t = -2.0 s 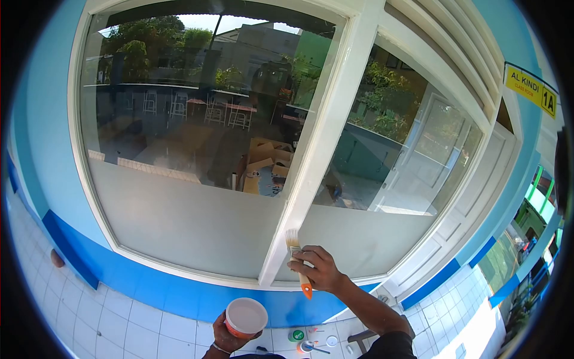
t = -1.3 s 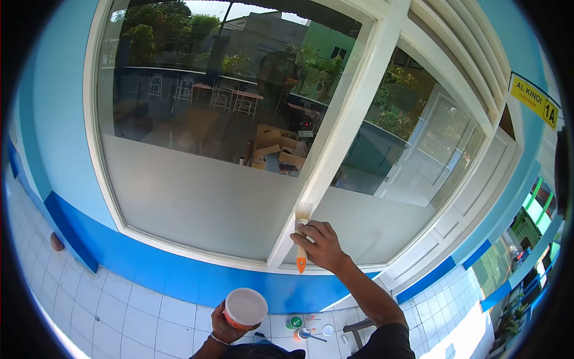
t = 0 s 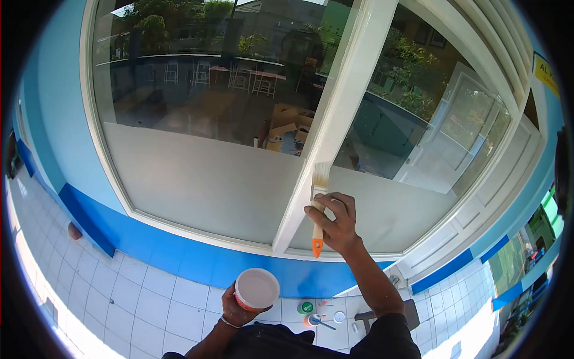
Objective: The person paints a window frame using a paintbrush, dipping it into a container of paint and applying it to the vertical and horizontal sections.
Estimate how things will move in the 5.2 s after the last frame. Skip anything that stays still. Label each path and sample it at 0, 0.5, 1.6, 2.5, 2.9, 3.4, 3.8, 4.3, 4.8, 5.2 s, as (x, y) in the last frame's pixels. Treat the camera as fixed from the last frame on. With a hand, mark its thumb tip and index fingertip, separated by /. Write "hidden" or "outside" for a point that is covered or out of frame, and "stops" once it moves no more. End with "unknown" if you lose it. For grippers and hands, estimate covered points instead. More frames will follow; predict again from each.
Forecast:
paintbrush with orange-tipped handle: (319, 210) (323, 252) (302, 265) (357, 185) (295, 253) (333, 180) (351, 154) (315, 217) (375, 114) (383, 99)
orange and white paint container: (257, 290) (272, 283) (281, 280) (263, 288) (256, 292) (258, 291) (257, 289) (259, 286) (266, 281) (265, 275)
left hand: (235, 282)/(256, 276) (248, 277)/(269, 269) (261, 272)/(282, 268) (239, 282)/(260, 276) (232, 287)/(253, 278) (233, 286)/(255, 276) (232, 284)/(253, 274) (248, 288)/(258, 274) (283, 302)/(262, 279) (284, 304)/(265, 276)
right hand: (313, 217)/(307, 212) (317, 258)/(317, 248) (294, 275)/(295, 270) (340, 182)/(342, 177) (298, 248)/(288, 246) (330, 176)/(319, 172) (336, 159)/(337, 149) (318, 207)/(308, 203) (367, 117)/(367, 102) (372, 109)/(376, 96)

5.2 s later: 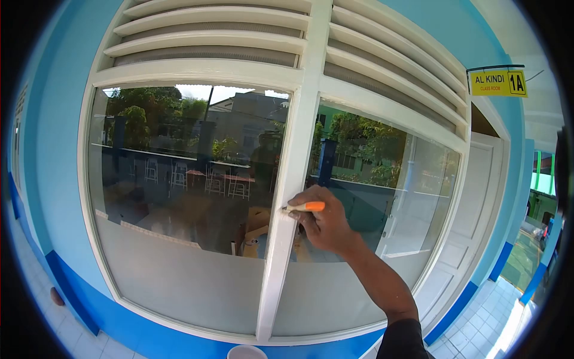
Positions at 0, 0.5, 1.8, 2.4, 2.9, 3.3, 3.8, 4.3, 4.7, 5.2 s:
paintbrush with orange-tipped handle: (301, 208) (284, 272) (270, 345) (275, 323) (296, 203) (262, 159) (244, 147) (240, 229) (262, 148) (273, 93)
orange and white paint container: (246, 354) outside (260, 357) (247, 348) (228, 341) (229, 342) (231, 340) (231, 342) (232, 343) (237, 341)
left hand: outside/(246, 355) outside/(243, 357) (239, 350)/(259, 346) (228, 337)/(253, 338) (211, 328)/(231, 336) (211, 330)/(230, 340) (214, 327)/(232, 337) (213, 329)/(233, 339) (215, 330)/(234, 340) (217, 331)/(236, 341)
right hand: (295, 217)/(294, 208) (281, 274)/(275, 272) (265, 355)/(266, 348) (273, 319)/(274, 319) (281, 207)/(303, 196) (252, 173)/(264, 157) (249, 148)/(237, 136) (241, 233)/(234, 219) (256, 161)/(261, 148) (267, 108)/(276, 96)

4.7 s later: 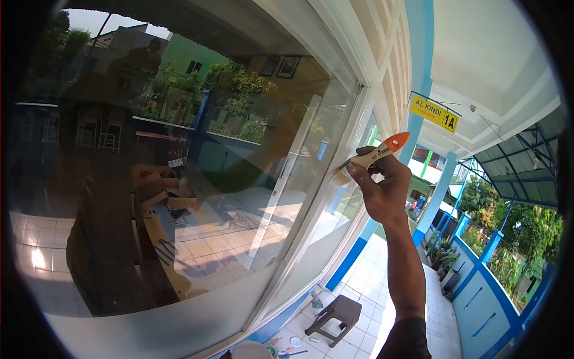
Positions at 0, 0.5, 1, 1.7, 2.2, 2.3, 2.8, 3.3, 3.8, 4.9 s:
paintbrush with orange-tipped handle: (370, 158) (391, 104) (403, 79) (377, 137) (387, 135) (389, 126) (364, 163) (381, 154) (387, 136) (292, 291)
orange and white paint container: (250, 351) (250, 347) (250, 345) (249, 346) (249, 345) (249, 345) (248, 346) (247, 347) (246, 348) outside
right hand: (351, 168)/(357, 154) (374, 111)/(380, 101) (386, 84)/(394, 74) (369, 128)/(372, 119) (372, 125)/(379, 116) (376, 117)/(381, 107) (357, 156)/(360, 148) (363, 162)/(368, 151) (374, 126)/(382, 120) (296, 290)/(288, 287)

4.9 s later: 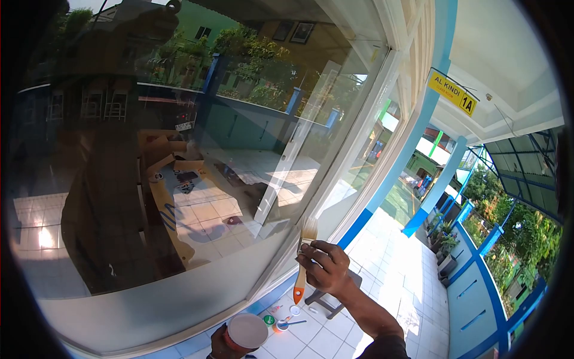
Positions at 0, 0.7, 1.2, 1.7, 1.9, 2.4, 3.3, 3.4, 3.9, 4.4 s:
paintbrush with orange-tipped handle: (303, 261) (319, 254) (314, 242) (328, 245) (292, 269) (283, 284) (278, 307) (296, 307) (242, 356) outside
orange and white paint container: (246, 333) (243, 336) (240, 337) (237, 337) (237, 337) (236, 341) (231, 351) (227, 350) (215, 354) outside
left hand: (221, 323)/(243, 319) (222, 327)/(243, 321) (217, 328)/(239, 323) (213, 328)/(236, 324) (214, 329)/(236, 324) (213, 333)/(234, 328) (205, 345)/(227, 337) (200, 342)/(223, 336) (192, 336)/(219, 340) (191, 342)/(219, 348)
right hand: (307, 260)/(300, 257) (306, 251)/(313, 246) (300, 240)/(308, 237) (312, 232)/(323, 232) (290, 263)/(292, 263) (274, 281)/(280, 277) (275, 301)/(279, 301) (281, 307)/(288, 303) outside/(234, 354) outside

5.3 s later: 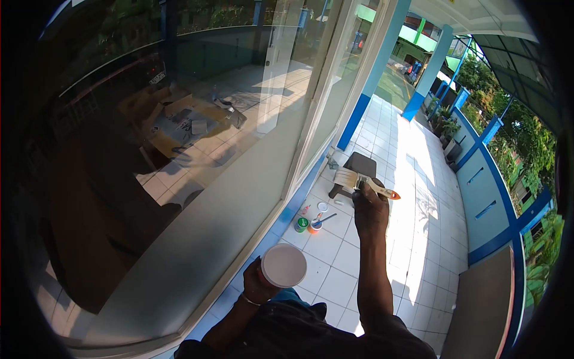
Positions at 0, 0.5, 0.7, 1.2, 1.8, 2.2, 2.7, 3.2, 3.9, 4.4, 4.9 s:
paintbrush with orange-tipped handle: (366, 185) (319, 157) (319, 150) (320, 154) (303, 184) (317, 172) (299, 187) (320, 172) (290, 204) (292, 199) (298, 189)
orange and white paint container: (283, 267) (280, 256) (280, 256) (279, 255) (275, 258) stops
left hand: (258, 257)/(280, 251) (253, 248)/(277, 240) (252, 247)/(277, 240) (251, 247)/(274, 240) (249, 250)/(273, 244) stops
right hand: (363, 185)/(364, 180) (312, 158)/(314, 151) (312, 153)/(313, 145) (318, 156)/(311, 145) (301, 186)/(297, 175) (311, 173)/(309, 161) (296, 187)/(295, 180) (312, 173)/(313, 162) (290, 205)/(287, 198) (289, 200)/(290, 194) (294, 190)/(295, 183)

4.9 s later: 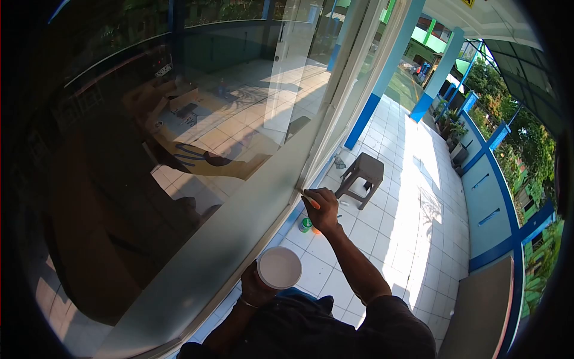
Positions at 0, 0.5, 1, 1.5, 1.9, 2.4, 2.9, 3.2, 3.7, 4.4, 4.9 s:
paintbrush with orange-tipped handle: (309, 198) (323, 185) (352, 151) (333, 181) (351, 148) (371, 102) (394, 56) (368, 101) (419, 116) (366, 132) (387, 111)
orange and white paint container: (279, 268) (279, 268) (280, 268) (281, 270) (280, 273) (279, 275) (280, 277) (279, 277) (289, 282) (285, 285) (280, 283)
left hand: (254, 259)/(276, 254) (253, 259)/(278, 254) (253, 260)/(279, 254) (256, 261)/(282, 255) (255, 265)/(281, 256) (250, 267)/(281, 258) (251, 269)/(281, 259) (252, 269)/(281, 260) (265, 274)/(291, 264) (257, 277)/(282, 267) (253, 277)/(277, 267)
right hand: (304, 199)/(306, 192) (316, 182)/(320, 175) (341, 144)/(348, 135) (329, 182)/(328, 172) (344, 148)/(346, 135) (357, 106)/(362, 93) (377, 60)/(384, 48) (369, 99)/(366, 84) (401, 101)/(416, 100) (355, 118)/(362, 117) (376, 92)/(387, 89)

